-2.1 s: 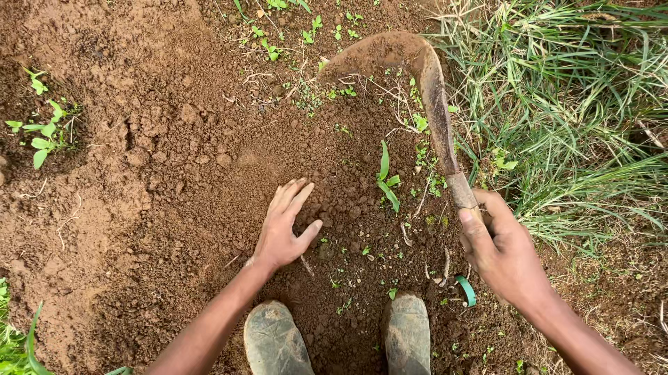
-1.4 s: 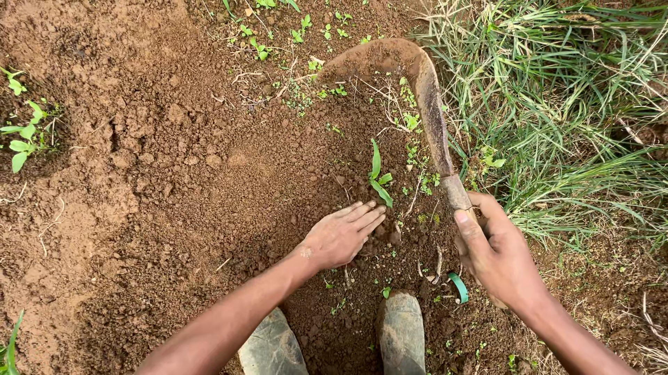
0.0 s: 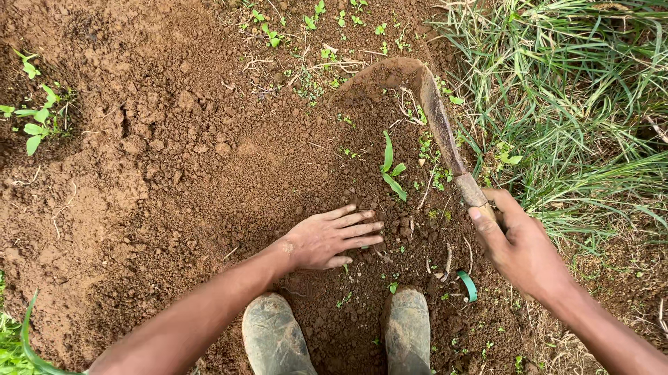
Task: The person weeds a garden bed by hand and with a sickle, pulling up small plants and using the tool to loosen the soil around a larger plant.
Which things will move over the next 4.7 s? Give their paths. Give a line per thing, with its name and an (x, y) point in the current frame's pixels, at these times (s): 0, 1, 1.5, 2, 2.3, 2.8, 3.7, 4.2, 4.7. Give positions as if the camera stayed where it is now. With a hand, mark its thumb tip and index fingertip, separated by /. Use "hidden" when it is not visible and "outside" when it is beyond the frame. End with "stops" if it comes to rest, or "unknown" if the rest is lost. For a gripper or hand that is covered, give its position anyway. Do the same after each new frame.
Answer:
sickle with wooden handle: (443, 130) (145, 51) (281, 176) (266, 110) (348, 165) (454, 137) (433, 129) (360, 129) (214, 92)
left hand: (353, 267)/(382, 239) (134, 174)/(119, 145) (35, 45)/(2, 26) (163, 173)/(138, 154) (202, 166)/(192, 137) (340, 228)/(349, 193) (411, 262)/(422, 220) (379, 243)/(389, 210) (243, 201)/(241, 189)
right hand: (478, 219)/(471, 202) (191, 103)/(191, 90) (331, 217)/(336, 210) (311, 161)/(312, 148) (412, 218)/(415, 212) (505, 233)/(506, 206) (486, 224)/(490, 191) (407, 193)/(413, 171) (272, 135)/(276, 118)

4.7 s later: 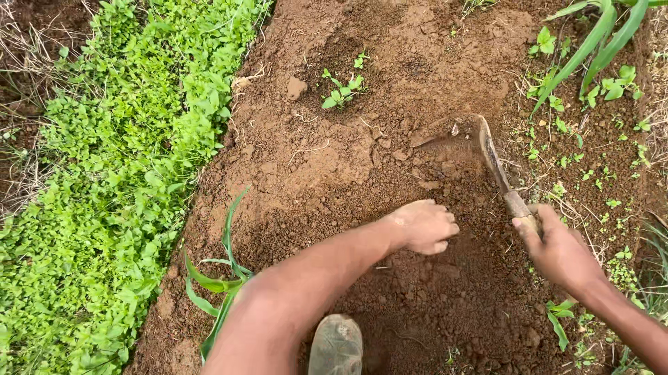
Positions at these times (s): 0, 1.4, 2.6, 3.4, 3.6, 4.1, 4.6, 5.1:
sickle with wooden handle: (496, 169) (481, 130) (480, 146) stops
broad-leaved weed clump: (343, 91) (352, 87) (361, 55) hidden hidden hidden hidden hidden
left hand: (444, 248)/(442, 237) (359, 104)/(338, 84) (366, 72)/(373, 78) (325, 80)/(330, 76) (319, 82)/(323, 87) (320, 97)/(322, 104) (318, 94)/(323, 102) (324, 98)/(329, 100)
right hand: (522, 227)/(525, 215) (531, 163)/(530, 152) (525, 197)/(526, 173) (516, 197)/(525, 176) (524, 200)/(525, 177) (516, 195)/(524, 176) stops

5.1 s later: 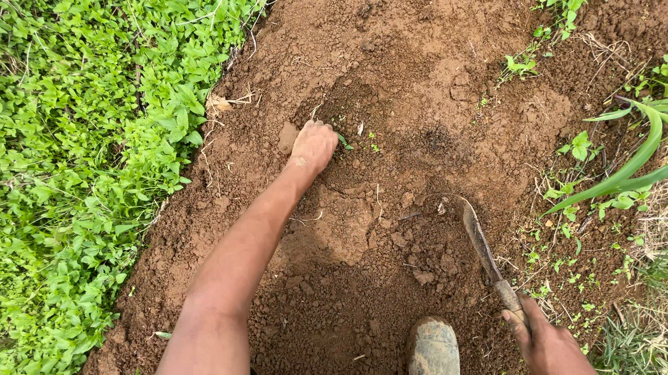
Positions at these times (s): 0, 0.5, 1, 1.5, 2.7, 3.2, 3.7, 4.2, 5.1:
sickle with wooden handle: (481, 248) (480, 248) (480, 249) (510, 187) (504, 138) (438, 114) (484, 118) (445, 123) (438, 173)
left hand: (322, 145)/(327, 146) (210, 50)/(143, 23) (383, 146)/(374, 121) (398, 256)/(413, 250) (367, 232)/(364, 196) (367, 232)/(364, 195) (367, 232)/(363, 195) (368, 231)/(363, 192) (360, 172)/(343, 154)
right hand: (508, 324)/(522, 295) (507, 325)/(518, 295) (508, 322)/(518, 298) (515, 254)/(509, 246) (502, 202)/(500, 198) (450, 171)/(448, 167) (478, 181)/(477, 176) (454, 189)/(459, 179) (459, 238)/(465, 223)

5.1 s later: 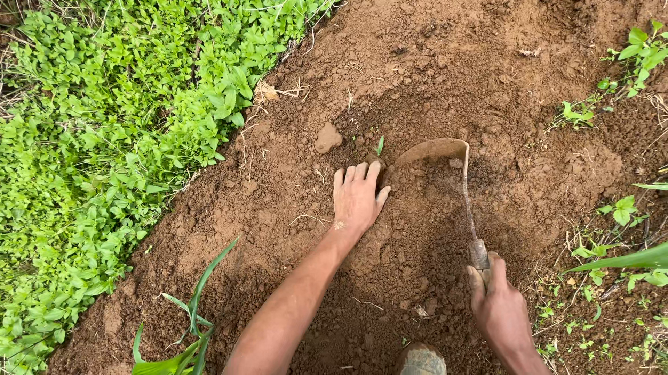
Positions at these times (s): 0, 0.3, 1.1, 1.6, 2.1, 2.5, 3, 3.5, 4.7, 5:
sickle with wooden handle: (468, 205) (471, 175) (484, 171) (479, 173) (456, 178) (450, 179) (494, 175) (472, 193) (638, 339) (635, 335)
left hand: (390, 188)/(376, 166) (377, 165)/(367, 146) (352, 165)/(351, 151) (364, 140)/(354, 136) (366, 158)/(359, 153) (359, 156)/(366, 138) (359, 177)/(367, 152) (374, 187)/(365, 158) (593, 212)/(611, 185) (613, 205)/(621, 208)
right hand: (476, 275)/(485, 262) (480, 242)/(484, 232) (487, 239)/(493, 228) (484, 238)/(489, 228) (471, 246)/(481, 227) (462, 245)/(472, 229) (481, 238)/(483, 230) (476, 264)/(482, 247) (584, 343)/(577, 343) (576, 337)/(570, 339)

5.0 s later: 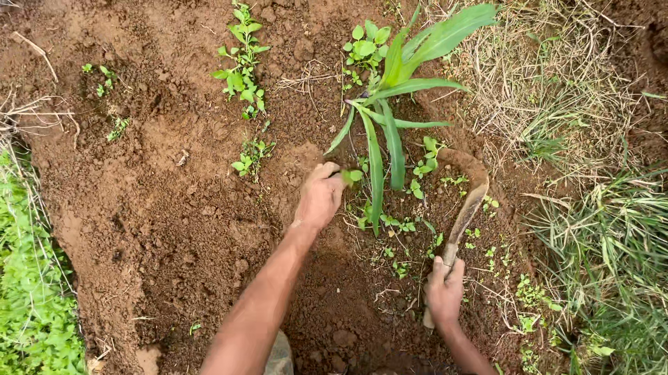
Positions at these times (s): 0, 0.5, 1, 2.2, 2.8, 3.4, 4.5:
sickle with wooden handle: (466, 214) (465, 216) (468, 220) (471, 224) (471, 226) (469, 221) (504, 235)
bunch of small leafy weeds: (352, 177) (355, 200) (358, 221) (385, 225) (401, 238) (400, 190) (444, 154)
left hand: (336, 182)/(347, 171) (350, 164)/(352, 171) (362, 234)/(362, 199) (392, 228)/(392, 227) (405, 244)/(409, 235) (400, 202)/(403, 185) (442, 163)/(447, 155)
right hand: (439, 261)/(439, 264) (440, 263)/(439, 264) (442, 266)/(440, 263) (453, 275)/(446, 269) (454, 276)/(446, 269) (452, 274)/(445, 265) (474, 274)/(464, 270)

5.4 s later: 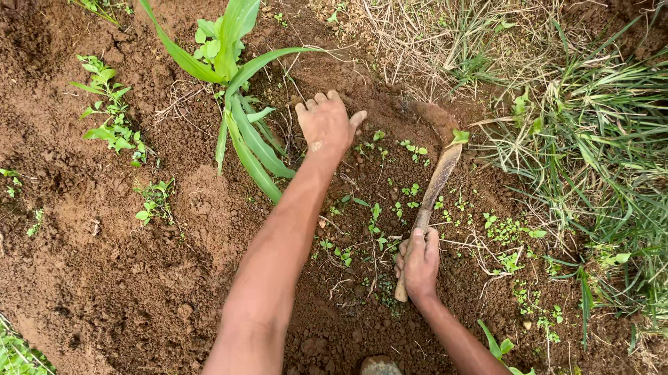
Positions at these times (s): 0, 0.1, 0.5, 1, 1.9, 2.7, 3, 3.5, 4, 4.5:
left hand: (365, 117)/(332, 97) (356, 117)/(332, 107) (424, 120)/(402, 67) (401, 148)/(396, 147) (372, 90)/(363, 86) (388, 141)/(391, 109) (382, 145)/(385, 145) (364, 148)/(362, 155) (381, 154)/(386, 156) (402, 214)/(394, 188)

